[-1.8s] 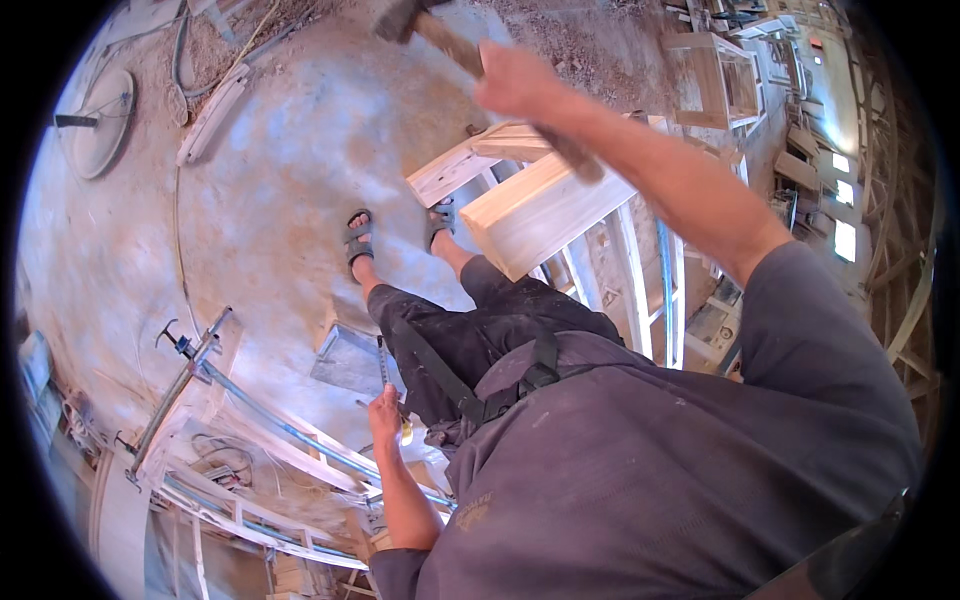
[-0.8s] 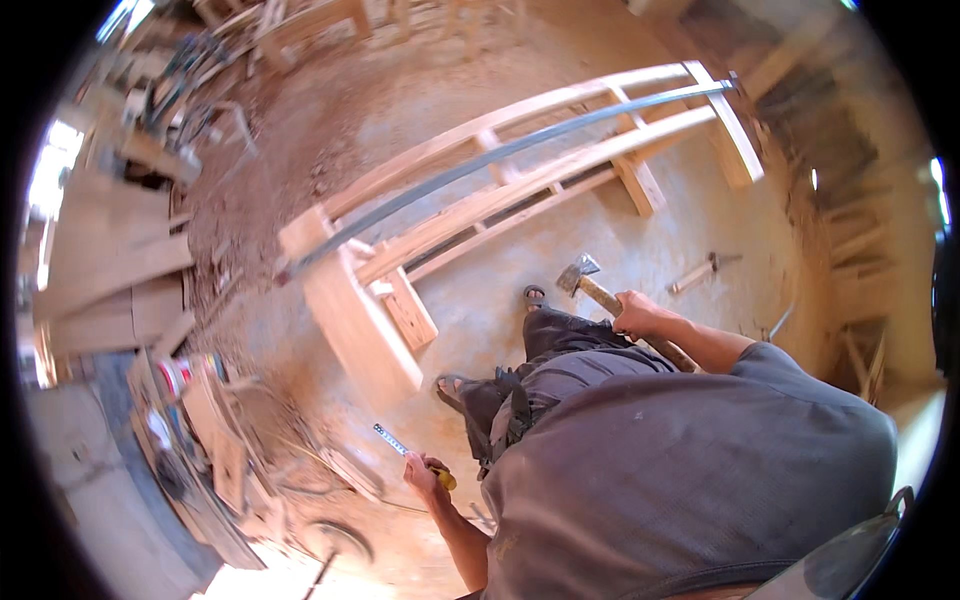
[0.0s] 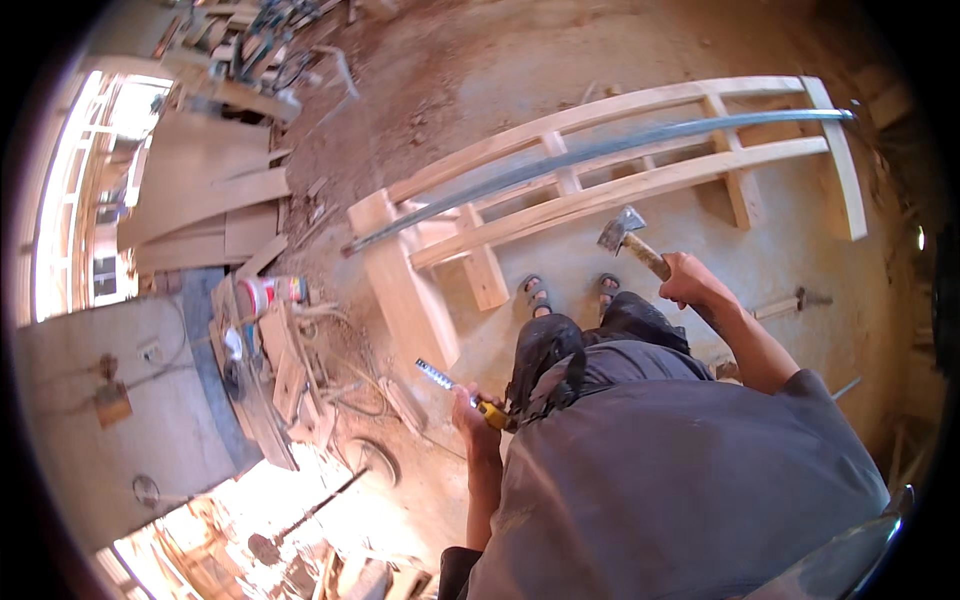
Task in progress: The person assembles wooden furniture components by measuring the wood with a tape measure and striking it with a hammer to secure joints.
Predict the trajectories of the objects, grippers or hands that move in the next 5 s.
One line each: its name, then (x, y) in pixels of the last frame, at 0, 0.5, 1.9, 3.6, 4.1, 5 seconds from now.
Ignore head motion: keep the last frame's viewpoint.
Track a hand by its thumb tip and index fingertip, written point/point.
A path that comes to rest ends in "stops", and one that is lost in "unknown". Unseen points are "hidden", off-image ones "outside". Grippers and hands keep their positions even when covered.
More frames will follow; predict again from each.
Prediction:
wooden-handled hatchet hammer: (651, 258) (424, 310) (435, 306) stops
yellow tape measure: (489, 412) (435, 398) (533, 170) (541, 165) (550, 210) (544, 212)
left hand: (453, 389)/(475, 390) (397, 381)/(416, 374) (393, 212)/(397, 218) (406, 214)/(410, 207) (418, 256)/(422, 251) (402, 265)/(412, 254)
right hand: (661, 291)/(662, 281) (446, 325)/(452, 317) (693, 135)/(695, 136) (691, 125)/(691, 124) (685, 178)/(685, 180) (673, 171)/(668, 173)

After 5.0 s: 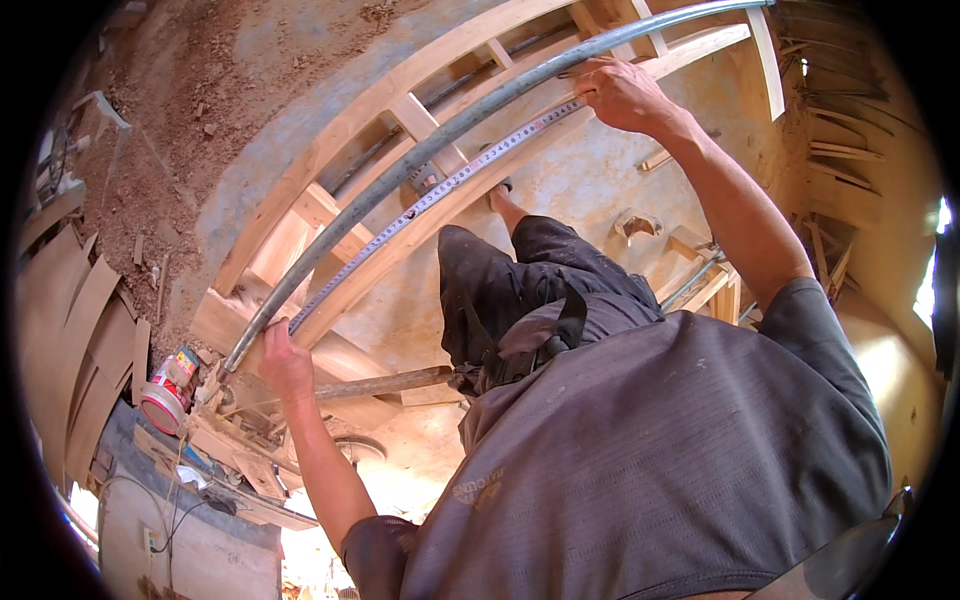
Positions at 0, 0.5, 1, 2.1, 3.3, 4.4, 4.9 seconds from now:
wooden-handled hatchet hammer: (365, 387) (365, 387) (365, 387) (347, 384) (540, 170) (543, 187) (534, 182)
yellow tape measure: (427, 199) (429, 200) (443, 268) (272, 437) (280, 228) (284, 228) (289, 225)
left hand: (285, 338)/(287, 317) (280, 336)/(283, 317) (366, 326)/(356, 303) (247, 437)/(251, 423) (292, 202)/(262, 201) (290, 201)/(266, 205) (295, 204)/(270, 206)
right hand: (591, 91)/(580, 91) (597, 93)/(581, 92) (521, 210)/(520, 208) (376, 393)/(370, 379) (532, 190)/(555, 199) (535, 200)/(547, 207) (521, 197)/(543, 209)

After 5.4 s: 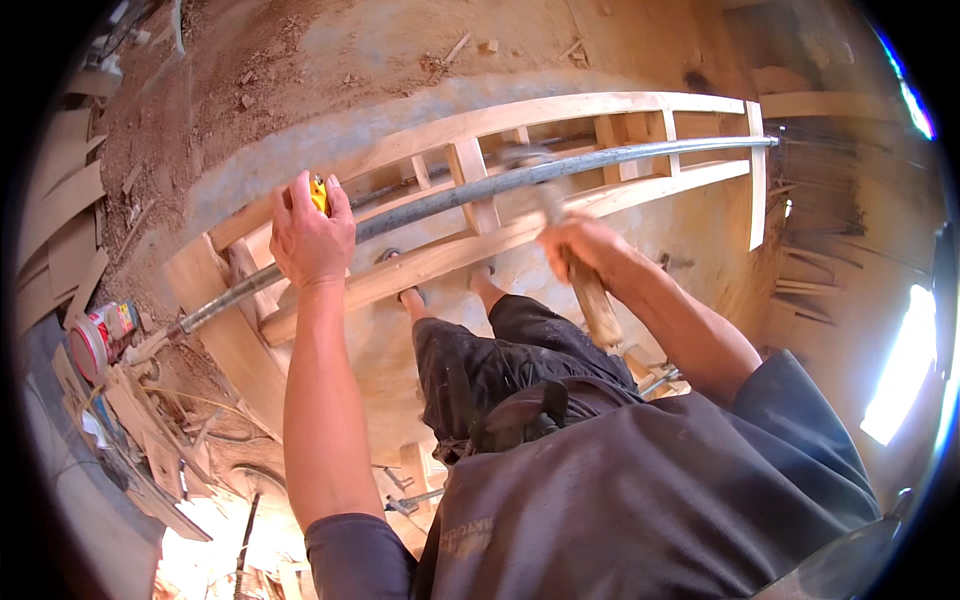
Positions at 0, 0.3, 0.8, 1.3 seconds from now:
wooden-handled hatchet hammer: (569, 243) (581, 239) (576, 264) (510, 310)
yellow tape measure: (318, 195) (322, 188) (312, 193) (281, 359)
left hand: (332, 181)/(307, 176) (335, 179)/(313, 173) (326, 176)/(302, 175) (247, 349)/(262, 341)
right hand: (541, 235)/(553, 245) (556, 220)/(563, 230) (552, 269)/(560, 277) (546, 348)/(522, 328)

